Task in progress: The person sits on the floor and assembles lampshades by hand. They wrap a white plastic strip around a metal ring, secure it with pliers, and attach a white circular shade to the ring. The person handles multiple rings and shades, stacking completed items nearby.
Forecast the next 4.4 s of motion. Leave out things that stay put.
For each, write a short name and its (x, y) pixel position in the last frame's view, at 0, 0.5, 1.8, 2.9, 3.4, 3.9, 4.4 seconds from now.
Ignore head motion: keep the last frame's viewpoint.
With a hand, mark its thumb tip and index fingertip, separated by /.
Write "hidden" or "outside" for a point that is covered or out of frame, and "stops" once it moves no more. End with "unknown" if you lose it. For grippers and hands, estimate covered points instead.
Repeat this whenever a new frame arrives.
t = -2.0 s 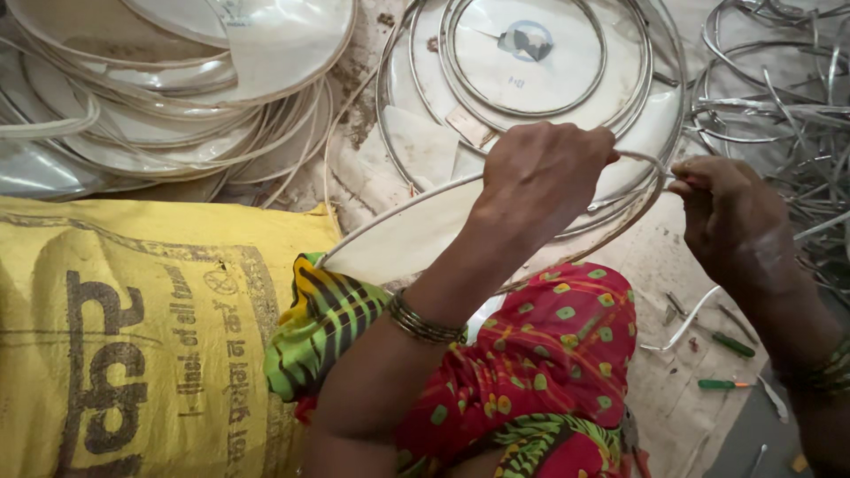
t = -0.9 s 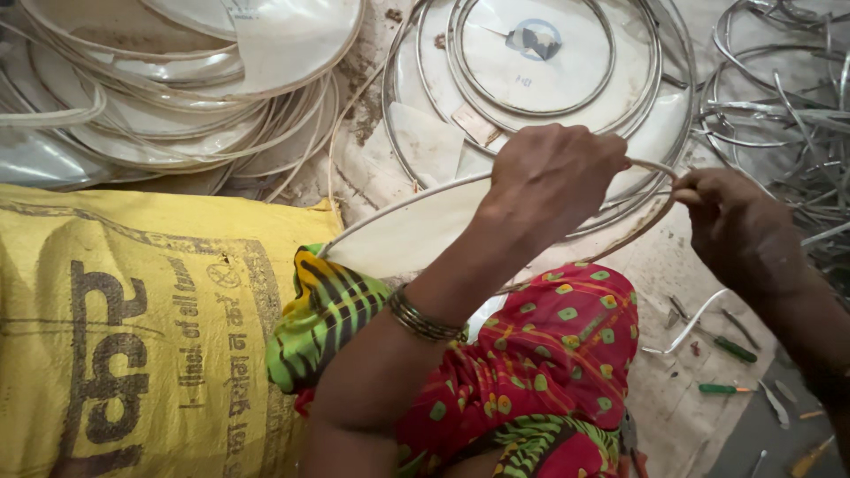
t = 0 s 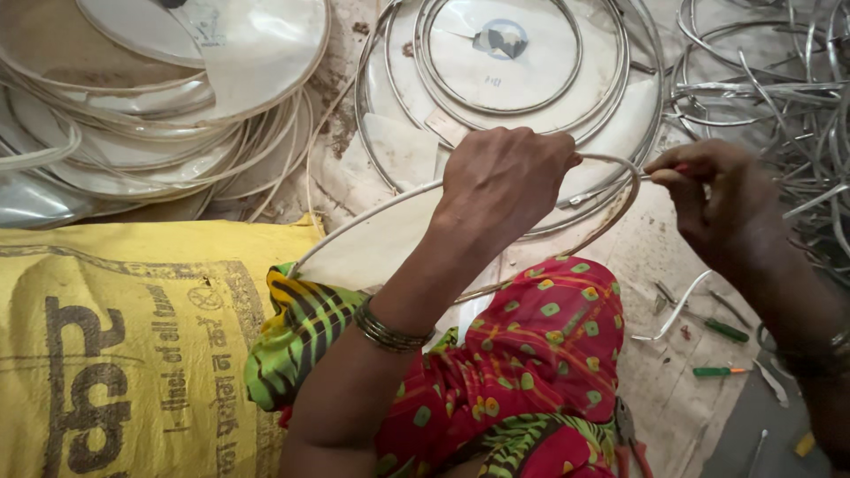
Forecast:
ring with torn white sheet: (438, 239) (443, 239) (482, 81) (489, 216) (465, 286) (440, 228) (440, 215)
small red-handled screwdriver: (675, 171) (676, 170) (594, 198) hidden hidden (485, 272) (446, 254)
left hand: (575, 158)/(548, 173) (576, 159)/(549, 176) (152, 64)/(220, 89) (207, 198)/outside (417, 270)/(377, 254) (399, 196)/(363, 171) (415, 172)/(368, 163)
right hand: (659, 173)/(671, 166) (665, 167)/(701, 143) (620, 170)/(605, 166) (621, 155)/(636, 163) (503, 220)/(528, 216) (491, 283)/(489, 281) (448, 249)/(452, 244)

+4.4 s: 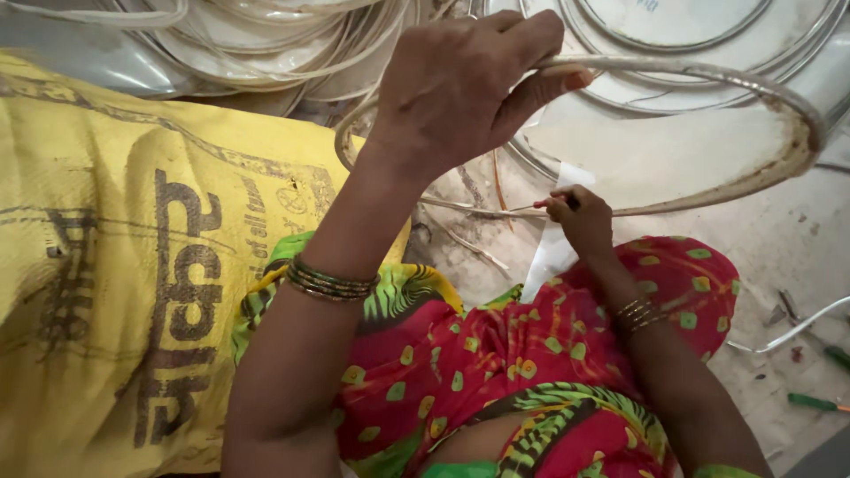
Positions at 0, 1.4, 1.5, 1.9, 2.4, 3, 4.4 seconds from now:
ring with torn white sheet: (598, 139) (561, 92) (561, 92) (566, 89) (564, 81) (556, 81) (523, 70)
small red-handled screwdriver: (545, 203) (524, 216) stops
left hand: (586, 79)/(527, 61) (399, 22)/(371, 31) (400, 21)/(369, 31) (398, 22)/(378, 23) (393, 18)/(364, 23) (359, 18)/(342, 24) (299, 9)/(307, 35)
right hand: (549, 198)/(554, 195) (521, 222)/(530, 223) (520, 222)/(530, 222) (518, 218)/(526, 221) (523, 219)/(530, 221) (525, 215)/(531, 220) (515, 219)/(524, 213)

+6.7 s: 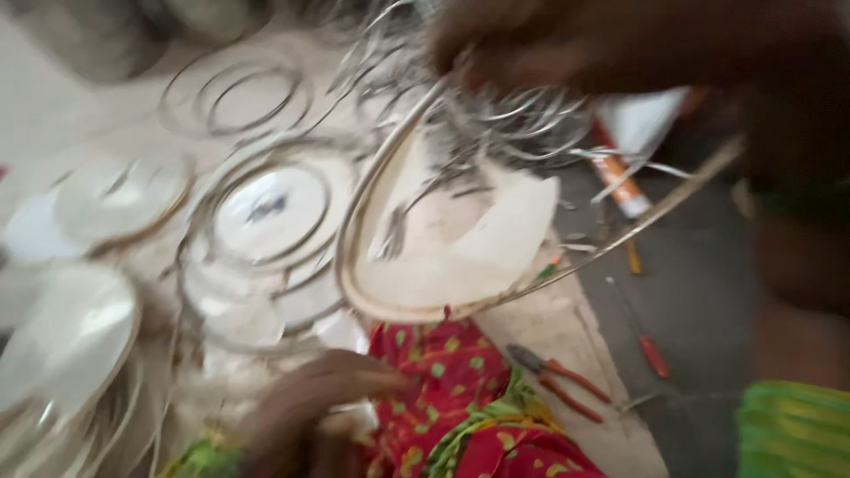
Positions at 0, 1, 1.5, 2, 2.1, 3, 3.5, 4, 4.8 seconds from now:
ring with torn white sheet: (491, 219) (481, 252) (459, 238) (404, 223) (401, 217) (428, 291) (449, 282) (408, 278) (221, 311)
small red-handled screwdriver: hidden (279, 265) (322, 172) hidden hidden hidden hidden hidden hidden
left hand: (391, 385)/(389, 350) (312, 312)/(333, 299) (310, 339)/(325, 327) (297, 342)/(314, 331) (294, 344)/(307, 331) (366, 410)/(364, 412) (368, 405)/(362, 406) (380, 405)/(381, 404) (181, 294)/(159, 285)
right hand: (452, 83)/(450, 95) (307, 261)/(309, 258) (324, 169)/(315, 169) (395, 122)/(389, 116) (402, 120)/(394, 113) (446, 213)/(441, 203) (330, 251)/(326, 245) (387, 233)/(377, 229) (224, 192)/(228, 201)

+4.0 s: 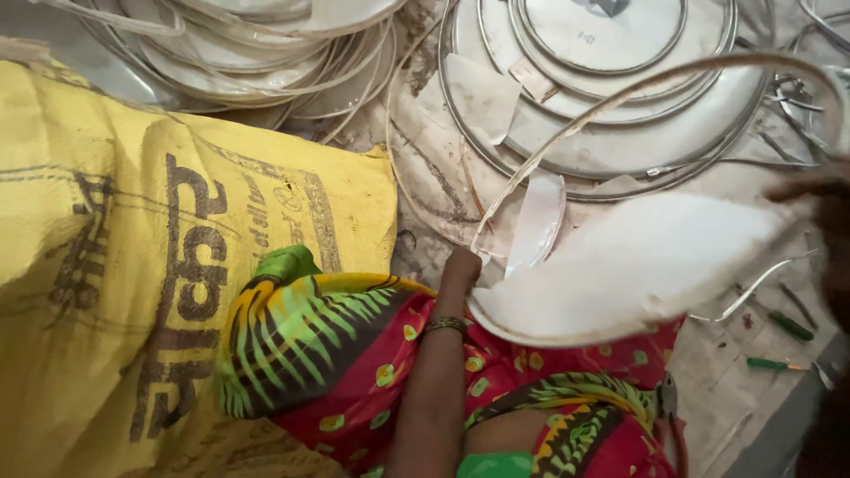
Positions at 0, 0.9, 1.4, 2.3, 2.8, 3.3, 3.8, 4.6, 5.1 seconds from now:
ring with torn white sheet: (651, 226) (563, 99) (465, 87) (437, 110) (435, 110) (434, 113) (431, 111) (422, 103) (421, 111)
small red-handled screwdriver: hidden hidden (485, 220) (483, 241) (482, 242) (484, 234) (475, 235) (468, 240) (486, 236)
left hand: (472, 264)/(472, 263) (578, 43)/(556, 4) (376, 10)/(361, 0) (323, 23)/(311, 46) (322, 27)/(312, 47) (325, 26)/(312, 55) (313, 46)/(302, 39) (305, 60)/(291, 69) (305, 42)/(295, 61)
right hand: (770, 195)/(761, 178) outside (494, 229)/(488, 229) (488, 247)/(486, 240) (488, 246)/(485, 239) (490, 241)/(486, 237) (483, 242)/(478, 242) (469, 242)/(474, 251) (490, 249)/(485, 238)

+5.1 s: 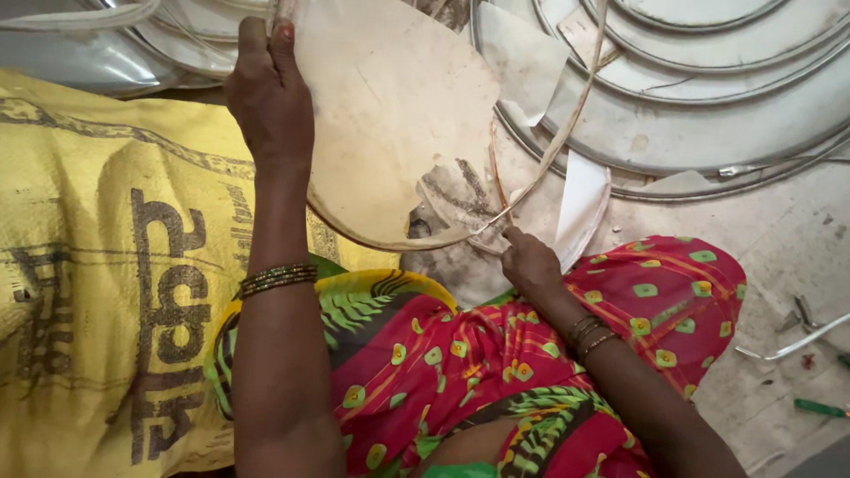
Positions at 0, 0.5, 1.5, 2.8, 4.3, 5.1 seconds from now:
ring with torn white sheet: (432, 104) (429, 108) (425, 114) (444, 103) (504, 73) (511, 96)
small red-handled screwdriver: (507, 231) (510, 240) (510, 226) (491, 222) (674, 279) (734, 410)
left hand: (281, 20)/(273, 43) (276, 26)/(269, 46) (274, 34)/(269, 42) (305, 38)/(291, 43) (387, 21)/(383, 33) (405, 43)/(371, 29)
right hand: (510, 247)/(507, 232) (509, 245)/(509, 234) (508, 240)/(511, 231) (499, 224)/(495, 219) (668, 273)/(656, 272) (817, 368)/(822, 373)

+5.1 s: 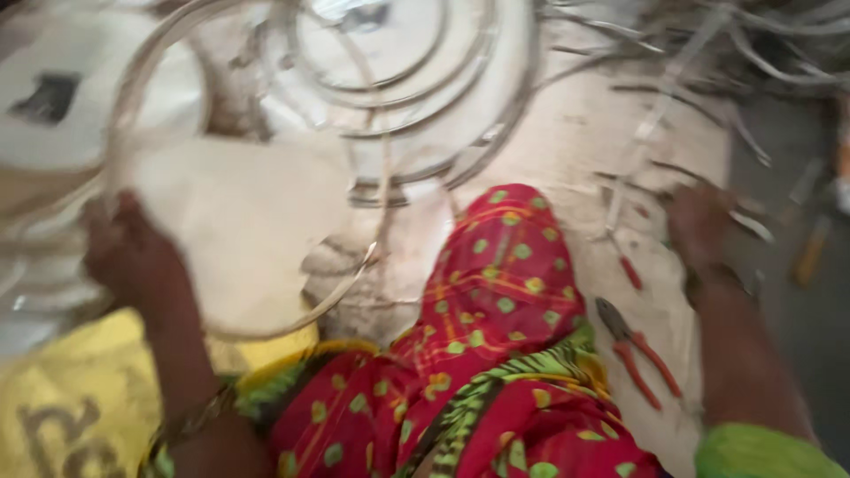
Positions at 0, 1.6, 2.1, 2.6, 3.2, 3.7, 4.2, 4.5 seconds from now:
ring with torn white sheet: (250, 179) hidden hidden (249, 208) (243, 216) (242, 202) (226, 215) (241, 231)
dark green-handled screwdriver: hidden (388, 268) (384, 268) (376, 264) (382, 266) (389, 262) (415, 252) (447, 225)
right hand: (669, 202)/(678, 203) (393, 276)/(392, 265) (391, 275)/(390, 266) (394, 272)/(388, 266) (392, 274)/(390, 267) (392, 262)/(398, 270) (416, 253)/(418, 259) (445, 227)/(447, 235)

